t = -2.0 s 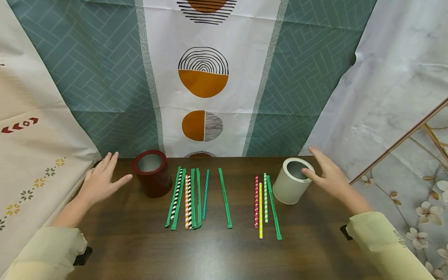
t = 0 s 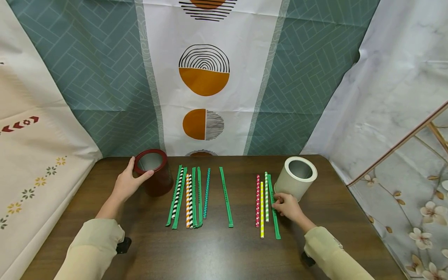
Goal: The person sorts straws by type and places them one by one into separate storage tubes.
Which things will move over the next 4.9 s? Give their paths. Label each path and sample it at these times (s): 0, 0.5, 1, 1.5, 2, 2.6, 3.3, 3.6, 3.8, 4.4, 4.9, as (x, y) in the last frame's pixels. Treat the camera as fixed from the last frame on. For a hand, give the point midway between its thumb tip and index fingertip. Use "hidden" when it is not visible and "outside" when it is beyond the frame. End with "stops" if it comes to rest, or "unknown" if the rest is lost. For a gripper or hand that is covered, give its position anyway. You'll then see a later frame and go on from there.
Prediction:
green paper-wrapped straw: (273, 206) (270, 205) (270, 206) (271, 200) (266, 187) (259, 171) (244, 148) (233, 138) (226, 135) (205, 131) (188, 131)
right hand: (271, 201) (268, 200) (269, 199) (269, 196) (266, 186) (257, 170) (241, 151) (229, 142) (222, 139) (200, 136) (181, 136)

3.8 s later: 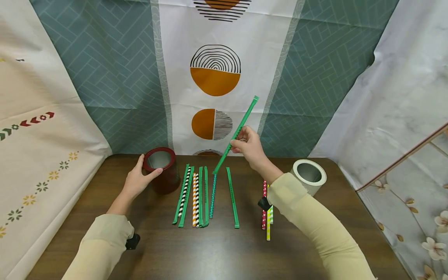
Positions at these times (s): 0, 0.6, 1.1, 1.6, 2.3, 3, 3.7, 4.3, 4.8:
green paper-wrapped straw: (235, 135) (214, 131) (197, 131) (183, 142) (171, 158) stops
right hand: (232, 139) (210, 135) (191, 135) (178, 144) (174, 153) (202, 157) (220, 171) (225, 182) (226, 186)

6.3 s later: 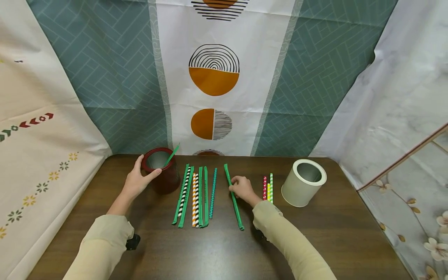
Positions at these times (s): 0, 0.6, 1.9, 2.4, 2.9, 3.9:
green paper-wrapped straw: (234, 198) (228, 187) (211, 142) (205, 128) (191, 136) (179, 153)
right hand: (228, 185) (226, 175) (212, 137) (206, 124) (192, 131) (180, 153)

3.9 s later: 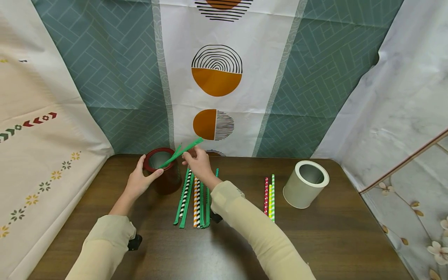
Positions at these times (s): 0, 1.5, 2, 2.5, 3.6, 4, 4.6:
green paper-wrapped straw: (208, 202) (208, 202) (208, 202) (208, 197) (214, 197) (215, 198) (217, 194)
teal patterned straw: (217, 173) (217, 173) (215, 202) (225, 184) (234, 185) stops
right hand: (182, 153) (201, 179) (202, 183) (203, 187) (208, 191) (210, 192) (212, 187)

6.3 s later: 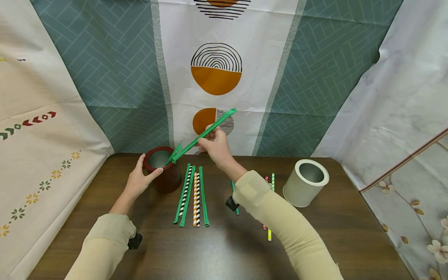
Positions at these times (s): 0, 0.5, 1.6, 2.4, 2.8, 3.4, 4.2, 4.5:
green paper-wrapped straw: (204, 135) (191, 142) (180, 146) (174, 153) stops
right hand: (200, 136) (185, 145) (174, 149) (188, 154) (195, 162) (199, 176) (199, 189) (200, 190)

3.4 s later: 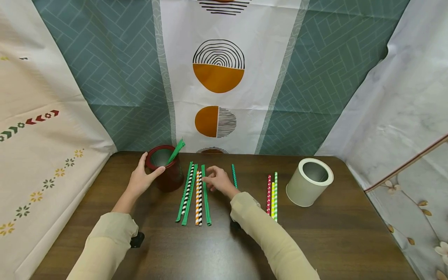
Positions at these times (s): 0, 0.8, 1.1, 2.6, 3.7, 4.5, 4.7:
green paper-wrapped straw: (206, 195) (206, 195) (207, 195) (218, 184) (210, 138) (198, 141) (191, 145)
right hand: (201, 175) (202, 187) (202, 189) (213, 177) (205, 140) (192, 141) (186, 145)

